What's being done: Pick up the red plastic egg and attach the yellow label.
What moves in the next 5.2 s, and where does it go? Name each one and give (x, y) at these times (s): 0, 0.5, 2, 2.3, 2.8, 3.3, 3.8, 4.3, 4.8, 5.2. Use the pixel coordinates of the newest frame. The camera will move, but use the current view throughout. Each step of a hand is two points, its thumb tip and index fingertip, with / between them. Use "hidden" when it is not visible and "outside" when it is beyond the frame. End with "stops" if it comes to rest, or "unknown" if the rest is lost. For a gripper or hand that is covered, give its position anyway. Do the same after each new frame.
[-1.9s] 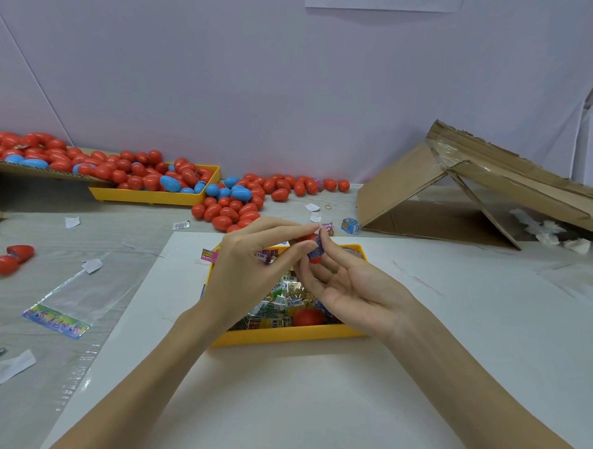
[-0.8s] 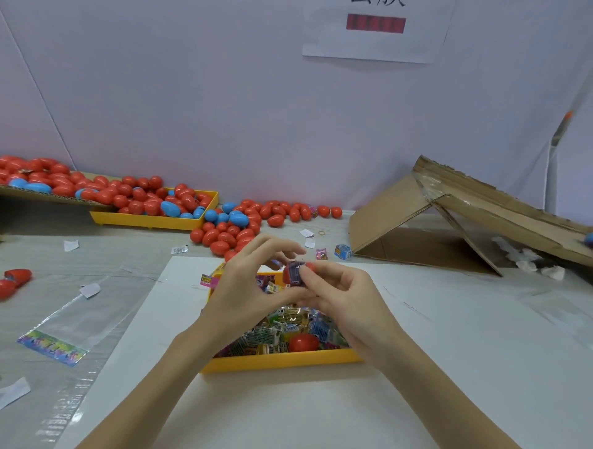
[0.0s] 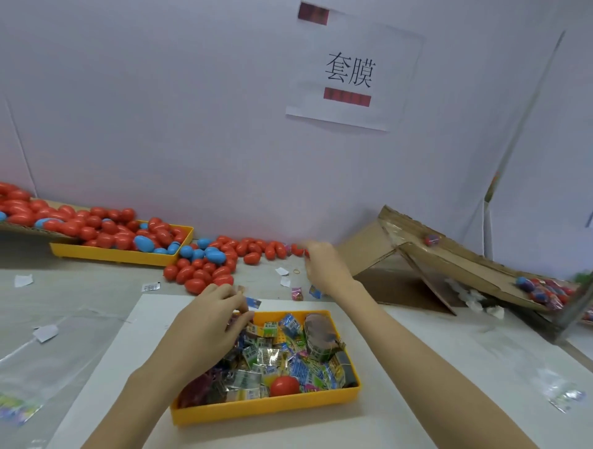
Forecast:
red plastic egg: hidden hidden (277, 293) (250, 285) (258, 303) (271, 306) (281, 316) (285, 326) stops
yellow sleeve label: hidden hidden hidden hidden (298, 313) (303, 312) (306, 301) (302, 311) stops
left hand: (255, 309)/(251, 308) (254, 308)/(251, 309) (285, 309)/(283, 279) (265, 301)/(258, 265) (258, 298)/(275, 283) (276, 315)/(281, 299) (284, 315)/(294, 301) (293, 326)/(296, 305) (292, 324)/(297, 309) (293, 321)/(295, 310)
right hand: (313, 259)/(302, 252) (276, 263)/(269, 265) (290, 310)/(284, 300) (266, 360)/(271, 341) (303, 314)/(298, 312) (301, 314)/(302, 308) (309, 306)/(305, 303) (307, 305)/(301, 310) (301, 310)/(296, 313) (301, 315)/(293, 312)

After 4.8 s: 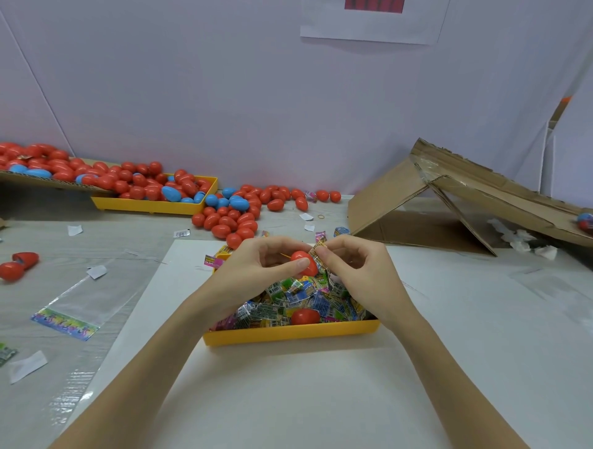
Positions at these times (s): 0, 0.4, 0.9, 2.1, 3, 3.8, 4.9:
yellow sleeve label: (317, 252) (314, 248) (313, 247) (314, 249) (311, 250) (318, 252) (322, 264)
left hand: (309, 259)/(314, 246) (309, 257)/(312, 247) (307, 253)/(307, 240) (311, 270)/(302, 238) (318, 271)/(300, 246) (303, 264)/(310, 239) (311, 267)/(316, 231)
right hand: (319, 246)/(314, 251) (318, 250)/(311, 250) (321, 246)/(317, 243) (312, 256)/(304, 251) (308, 254)/(295, 254) (312, 257)/(305, 250) (319, 250)/(301, 263)

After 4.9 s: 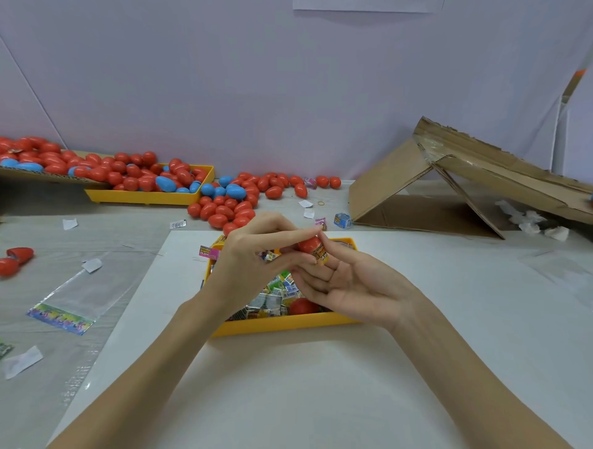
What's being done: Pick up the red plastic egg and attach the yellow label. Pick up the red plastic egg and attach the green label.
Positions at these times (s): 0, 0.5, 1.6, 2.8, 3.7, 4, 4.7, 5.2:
red plastic egg: (310, 245) (305, 234) (307, 238) (312, 241) (308, 244) (334, 208) (584, 194) (584, 194)
yellow sleeve label: (319, 252) (314, 245) (322, 248) (329, 239) (309, 234) (331, 192) (412, 102) (412, 102)
red plastic egg: (301, 191) (301, 191) (301, 191) (301, 191) (301, 191) (301, 191) (301, 191) (304, 204)
left hand: (308, 255)/(312, 217) (303, 237)/(309, 207) (298, 234)/(305, 214) (296, 230)/(308, 215) (299, 240)/(309, 213) (282, 229)/(290, 208) (280, 241)/(283, 243) (275, 239)/(275, 246)
right hand: (315, 237)/(297, 251) (311, 228)/(289, 250) (308, 227)/(290, 241) (311, 223)/(292, 235) (309, 235)/(297, 232) (327, 220)/(326, 197) (362, 161)/(355, 146) (305, 189)/(296, 182)

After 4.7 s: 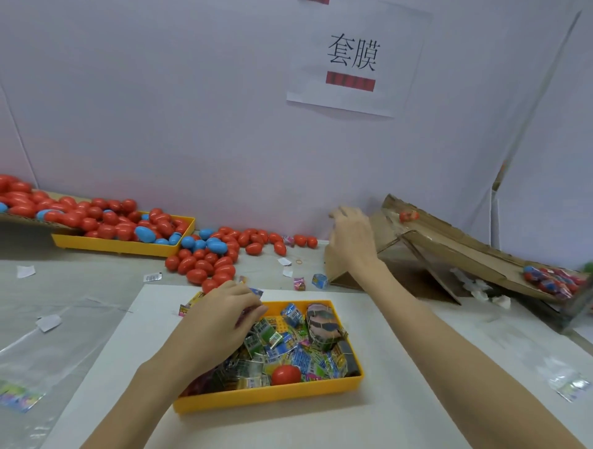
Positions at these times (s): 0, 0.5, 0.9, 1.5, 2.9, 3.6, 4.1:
red plastic egg: (280, 248) (286, 265) (292, 282) (254, 280) (250, 308) (270, 302) (275, 302)
green sleeve label: hidden hidden hidden hidden (280, 303) (293, 283) (295, 282)
left hand: (266, 304)/(267, 305) (260, 301)/(259, 308) (272, 306)/(276, 273) (250, 280)/(266, 263) (283, 309)/(279, 311) (274, 280)/(281, 291) (280, 283)/(282, 294)
right hand: (340, 228)/(334, 214) (284, 248)/(276, 240) (285, 286)/(283, 283) (276, 314)/(279, 316) (285, 304)/(281, 302) (293, 297)/(292, 291) (296, 294)/(294, 290)

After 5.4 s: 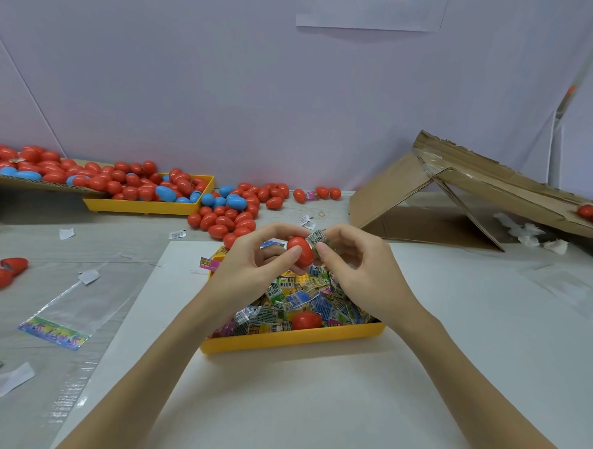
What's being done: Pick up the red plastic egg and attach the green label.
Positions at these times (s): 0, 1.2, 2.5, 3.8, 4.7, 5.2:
red plastic egg: (300, 252) (298, 252) (290, 241) (300, 246) (309, 249) (311, 253)
green sleeve label: (316, 238) (314, 243) (308, 238) (317, 247) (317, 253) (316, 254)
left hand: (301, 249)/(308, 235) (302, 248)/(309, 234) (291, 234)/(294, 229) (311, 262)/(309, 227) (310, 256)/(319, 220) (304, 260)/(311, 222)
right hand: (318, 246)/(315, 248) (317, 245)/(314, 259) (310, 251)/(312, 244) (313, 249)/(299, 249) (316, 239)/(293, 257) (318, 246)/(298, 257)

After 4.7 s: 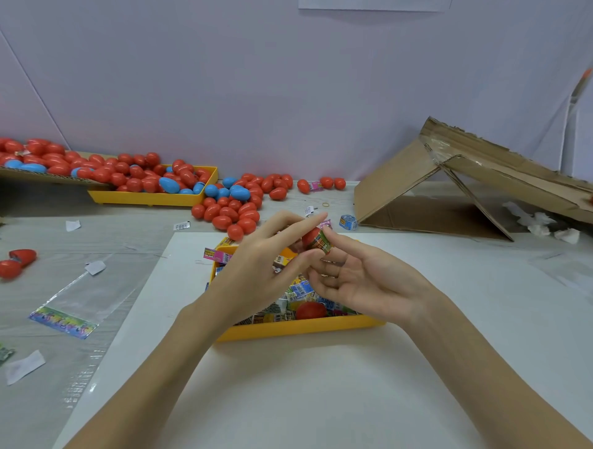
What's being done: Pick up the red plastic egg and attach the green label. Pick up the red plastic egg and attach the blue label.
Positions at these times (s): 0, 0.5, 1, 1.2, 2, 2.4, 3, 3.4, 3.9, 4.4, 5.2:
red plastic egg: (313, 239) (315, 242) (411, 140) hidden hidden hidden hidden hidden hidden hidden hidden
green sleeve label: (321, 243) (320, 244) (411, 140) hidden hidden hidden hidden hidden hidden hidden hidden
red plastic egg: (303, 186) (303, 186) (303, 186) (303, 186) (298, 186) (302, 202) (280, 226) (277, 222) (281, 229) (284, 232) (281, 229)
left hand: (313, 246)/(322, 209) (307, 249)/(315, 211) (294, 263)/(304, 254) (293, 262)/(302, 258) (291, 255)/(300, 249) (289, 248)/(293, 243) (296, 239)/(285, 209) (284, 230)/(293, 209) (287, 235)/(295, 216) (287, 237)/(296, 220) (281, 217)/(290, 220)
right hand: (319, 229)/(296, 247) (321, 235)/(301, 247) (405, 148)/(414, 131) (443, 130)/(446, 113) (311, 195)/(297, 187) (305, 218)/(305, 196) (307, 267)/(298, 261) (303, 284)/(299, 280) (298, 288)/(298, 285) (303, 286)/(303, 281) (314, 252)/(313, 252)

